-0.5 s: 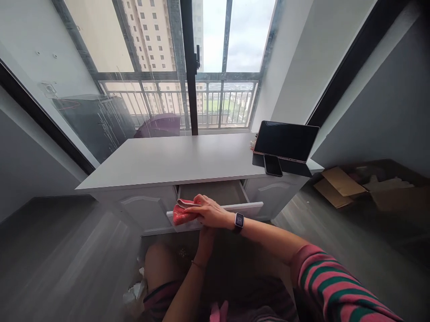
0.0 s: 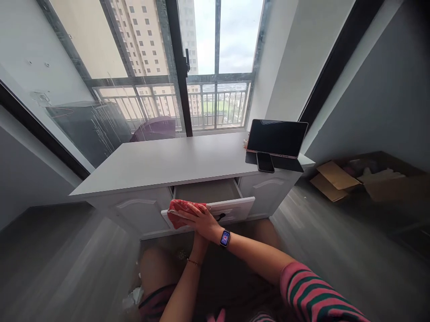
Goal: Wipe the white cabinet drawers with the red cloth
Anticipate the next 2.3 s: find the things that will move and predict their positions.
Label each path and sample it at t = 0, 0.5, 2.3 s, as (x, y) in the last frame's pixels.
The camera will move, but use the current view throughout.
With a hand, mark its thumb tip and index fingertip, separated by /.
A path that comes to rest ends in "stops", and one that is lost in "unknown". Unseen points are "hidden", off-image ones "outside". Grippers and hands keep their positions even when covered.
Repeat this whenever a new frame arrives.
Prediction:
red cloth: (183, 213) (234, 205) (198, 216)
left hand: (203, 209)/(204, 203) (210, 218)/(209, 223) unknown
right hand: (192, 220)/(176, 218) (236, 214)/(225, 211) (200, 215)/(194, 211)

